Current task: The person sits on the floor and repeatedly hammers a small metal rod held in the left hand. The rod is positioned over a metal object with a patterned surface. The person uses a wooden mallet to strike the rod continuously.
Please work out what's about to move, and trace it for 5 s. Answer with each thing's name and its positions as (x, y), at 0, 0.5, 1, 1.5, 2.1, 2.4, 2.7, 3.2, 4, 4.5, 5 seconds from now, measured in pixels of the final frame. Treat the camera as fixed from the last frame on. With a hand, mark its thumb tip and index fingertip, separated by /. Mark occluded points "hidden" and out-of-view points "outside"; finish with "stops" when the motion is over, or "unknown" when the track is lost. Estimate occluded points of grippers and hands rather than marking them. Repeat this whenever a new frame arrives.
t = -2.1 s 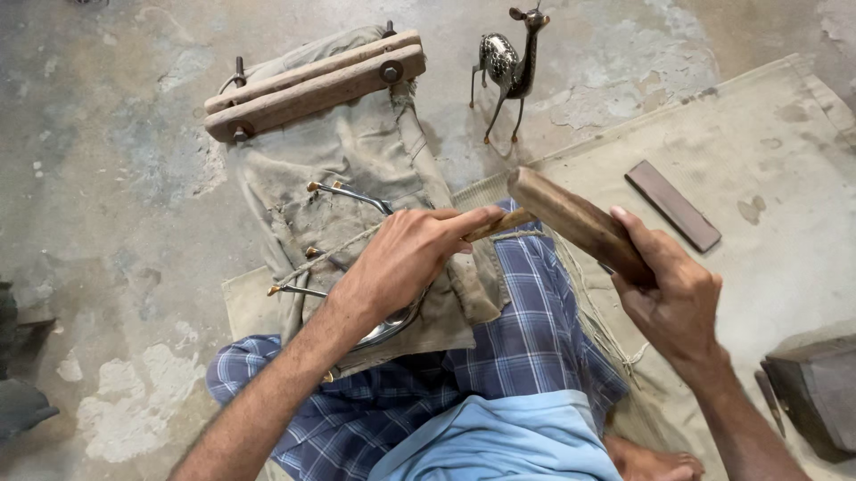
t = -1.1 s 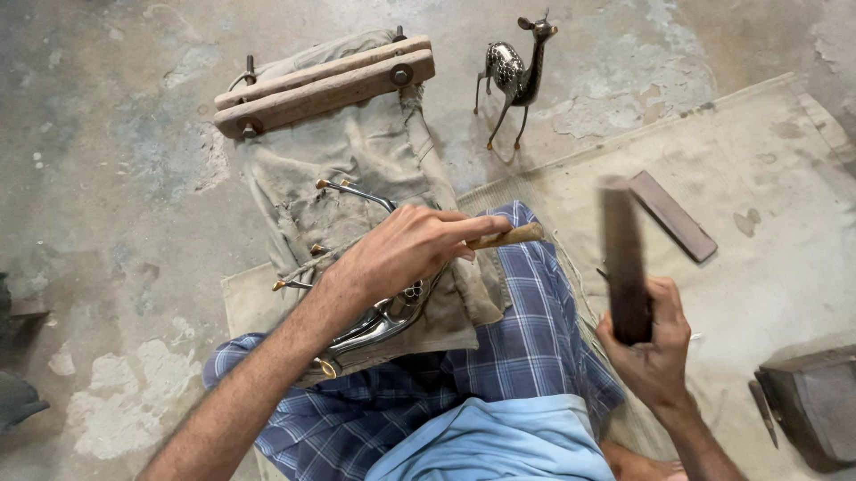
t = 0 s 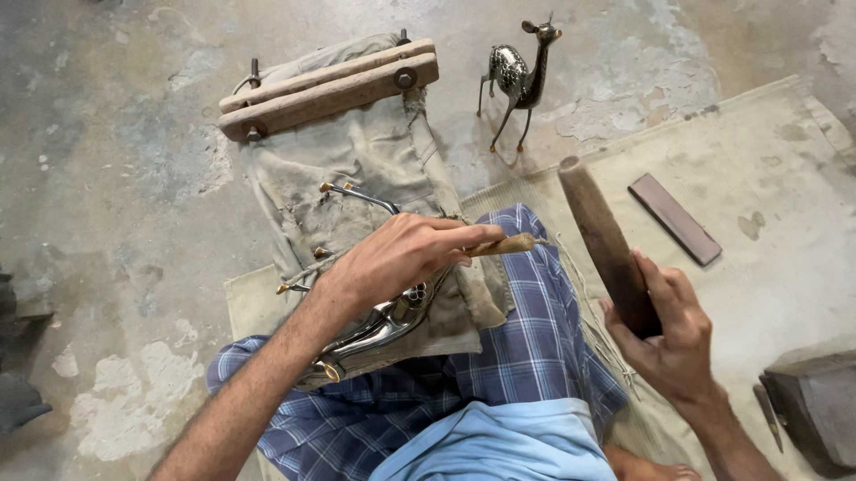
long wooden mallet: (617, 265) (615, 251) (631, 162) (591, 148) (602, 232) (591, 254) (634, 223) (605, 238) (627, 251) (631, 260) (600, 295)
small brown punch rod: (491, 247) (489, 238) (454, 214) (439, 209) (481, 218) (488, 222) (488, 226) (493, 224) (503, 225) (511, 240) (510, 248)
left hand: (468, 261)/(500, 232) (466, 257)/(495, 218) (455, 243)/(448, 195) (450, 238)/(437, 198) (473, 246)/(479, 202) (474, 247)/(486, 202) (467, 249)/(486, 205) (467, 248)/(491, 204) (476, 254)/(500, 215) (470, 251)/(510, 220) (471, 256)/(515, 235)
right hand: (607, 311)/(639, 258) (630, 284)/(643, 228) (630, 211)/(642, 141) (627, 201)/(605, 137) (608, 254)/(597, 202) (595, 277)/(579, 227) (626, 259)/(648, 203) (617, 268)/(619, 210) (622, 283)/(643, 226) (608, 309)/(634, 259) (590, 339)/(616, 290)

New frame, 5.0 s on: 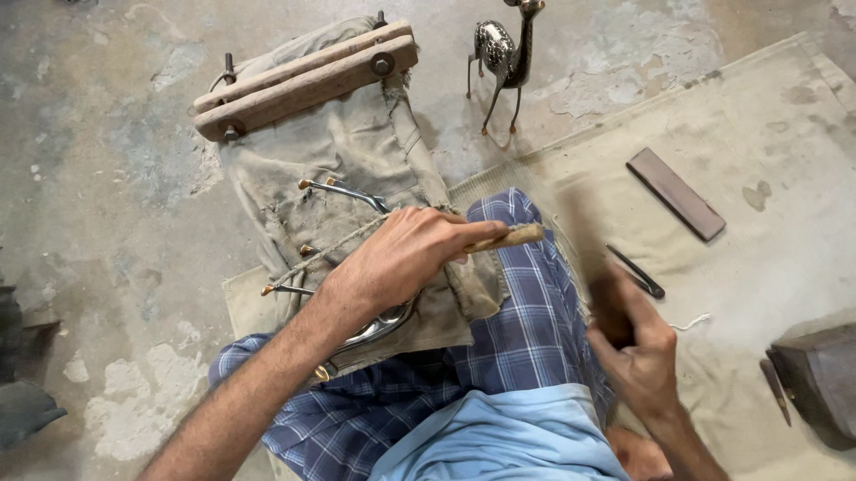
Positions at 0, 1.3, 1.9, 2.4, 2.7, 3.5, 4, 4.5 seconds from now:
long wooden mallet: (599, 281) (617, 315) (607, 325) (581, 302) (628, 274) (605, 119) (572, 153) (604, 186)
small brown punch rod: (499, 239) (502, 258) (499, 259) (495, 260) (494, 238) (439, 206) (424, 220) (426, 229)
left hand: (458, 249)/(503, 225) (464, 256)/(511, 239) (460, 258)/(507, 238) (466, 259)/(498, 248) (448, 251)/(483, 230) (438, 243)/(429, 195) (433, 249)/(415, 205) (434, 258)/(415, 218)
right hand: (591, 326)/(615, 275) (558, 351)/(593, 321) (553, 355)/(594, 317) (566, 344)/(600, 291) (586, 315)/(617, 269) (606, 185)/(618, 100) (603, 195)/(576, 122) (603, 210)/(569, 170)

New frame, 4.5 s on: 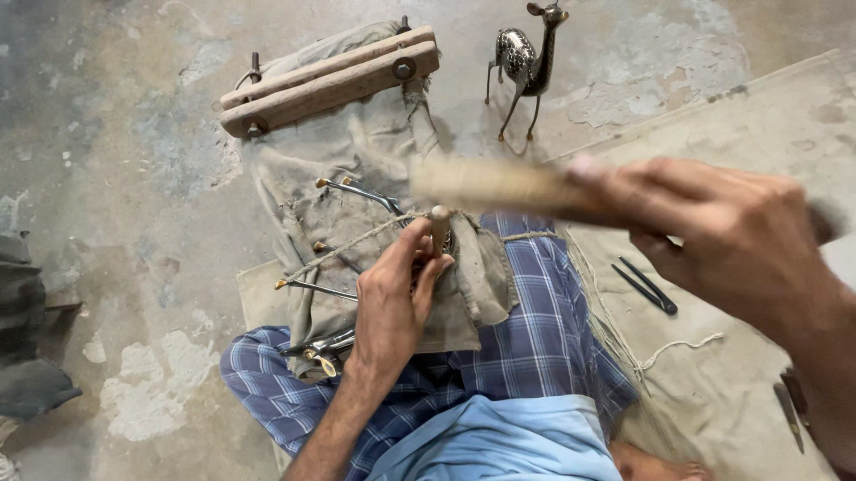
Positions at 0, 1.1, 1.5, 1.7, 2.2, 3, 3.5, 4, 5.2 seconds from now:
long wooden mallet: (622, 200) (641, 252) (617, 277) (599, 283) (581, 232) (591, 138) (575, 140) (605, 183) (584, 271)
small brown punch rod: (439, 234) (501, 238) (500, 236) (492, 230) (405, 231) (401, 235) (408, 226) (450, 223) (499, 246)
left hand: (445, 263)/(428, 223) (461, 252)/(504, 220) (450, 256)/(501, 216) (449, 257)/(492, 215) (431, 256)/(398, 216) (425, 253)/(387, 224) (430, 253)/(402, 219) (445, 254)/(442, 210) (448, 260)/(489, 234)
right hand: (620, 225)/(586, 183) (601, 286)/(626, 239) (603, 313)/(625, 253) (596, 328)/(612, 265) (551, 296)/(558, 253) (559, 148)/(497, 126) (581, 162)/(528, 115) (618, 217)/(595, 149) (577, 314)/(594, 254)

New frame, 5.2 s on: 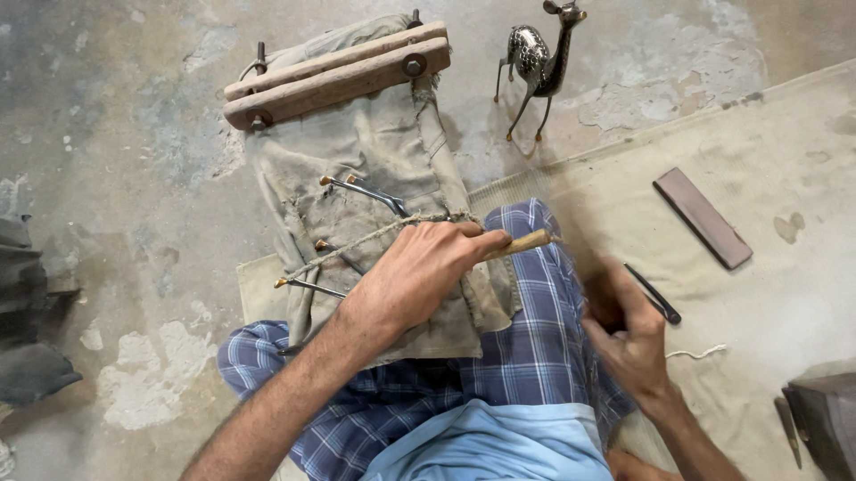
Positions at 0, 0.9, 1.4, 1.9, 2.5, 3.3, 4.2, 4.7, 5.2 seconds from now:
long wooden mallet: (594, 274) (608, 142) (574, 159) (573, 176) (543, 124) (623, 173) (596, 246) (597, 274) (606, 239)
small brown punch rod: (510, 247) (448, 216) (425, 231) (418, 244) (403, 234) (430, 220) (491, 233) (508, 247) (477, 221)
left hand: (456, 260)/(499, 235) (446, 253)/(438, 209) (429, 260)/(420, 219) (431, 266)/(410, 226) (428, 256)/(392, 219) (438, 253)/(424, 206) (459, 265)/(487, 226) (465, 262)/(497, 237) (453, 260)/(469, 212)
right hand: (584, 317)/(605, 257) (617, 200)/(629, 127) (612, 194)/(580, 131) (612, 202)/(584, 150) (603, 169)/(557, 89) (637, 190)/(577, 150) (603, 284)/(601, 220) (595, 316)/(614, 261) (602, 284)/(618, 222)

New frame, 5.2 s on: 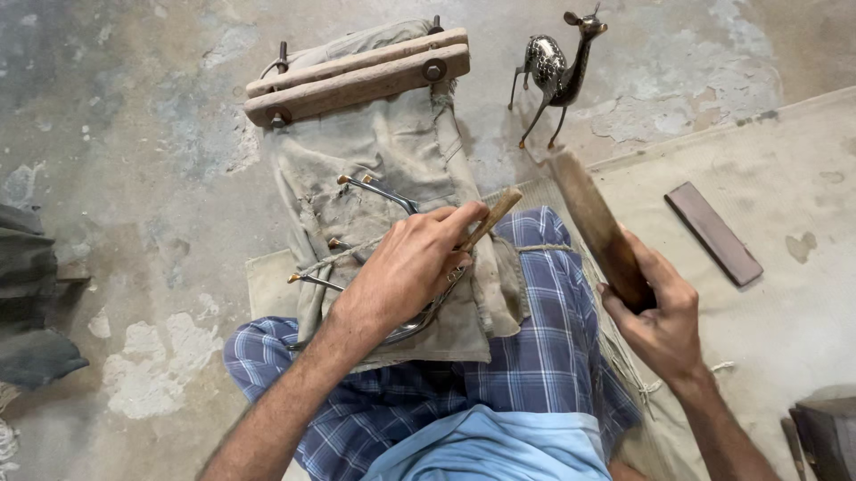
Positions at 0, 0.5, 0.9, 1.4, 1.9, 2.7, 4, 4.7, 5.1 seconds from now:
long wooden mallet: (610, 247) (633, 204) (610, 197) (607, 169) (580, 164) (555, 215) (587, 183) (594, 109) (577, 114)
small brown punch rod: (488, 222) (488, 226) (458, 216) (421, 229) (402, 235) (396, 284) (396, 217) (403, 214) (422, 206)
left hand: (462, 259)/(480, 212) (460, 259)/(475, 219) (445, 252)/(447, 207) (430, 257)/(413, 214) (424, 259)/(396, 225) (421, 274)/(394, 262) (425, 243)/(391, 206) (430, 244)/(396, 207) (436, 244)/(415, 199)
right hand: (604, 292)/(623, 230) (619, 260)/(643, 190) (625, 228)/(612, 170) (612, 183)/(560, 151) (584, 168)/(510, 145) (583, 226)/(488, 208) (589, 181)/(529, 163) (567, 119)/(499, 104) (595, 155)/(537, 97)

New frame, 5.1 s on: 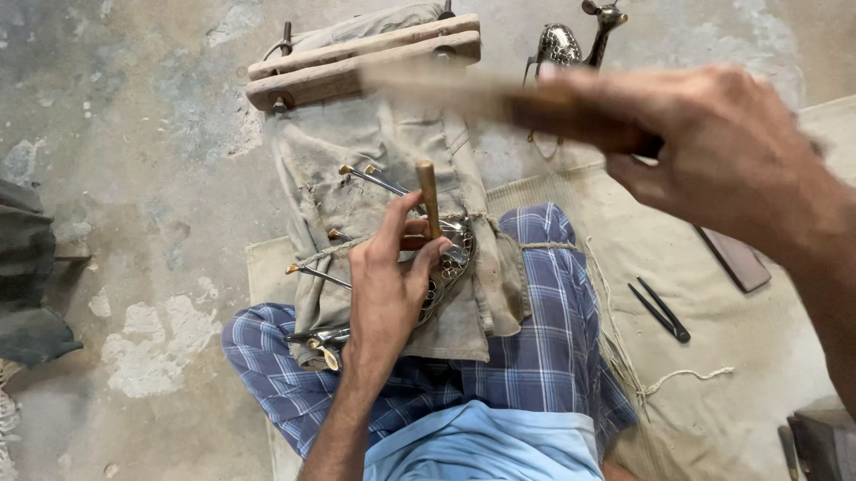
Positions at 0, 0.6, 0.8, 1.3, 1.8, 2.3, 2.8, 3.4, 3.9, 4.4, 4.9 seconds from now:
long wooden mallet: (595, 115) (626, 165) (624, 179) (629, 156) (639, 203) (582, 276) (629, 272) (602, 260) (612, 199) (611, 162) (605, 143)
small brown punch rod: (431, 203) (452, 199) (460, 205) (471, 208) (484, 218) (506, 234) (511, 240) (507, 231) (466, 204) (445, 197) (425, 207)
left hand: (443, 242)/(424, 195) (456, 245)/(449, 190) (460, 253)/(457, 197) (467, 252)/(467, 190) (464, 259)/(475, 207) (469, 262)/(502, 222) (472, 262)/(508, 227) (457, 250)/(488, 223) (454, 245)/(456, 206) (440, 243)/(437, 200) (432, 243)/(415, 195)
right hand: (611, 157)/(555, 96) (642, 189)/(603, 145) (631, 204)/(601, 157) (639, 212)/(652, 139) (629, 249)/(652, 182) (599, 311)/(585, 252) (606, 295)/(642, 252) (598, 295)/(611, 237) (611, 229)/(610, 168) (625, 189)/(578, 136) (625, 172)/(585, 111)

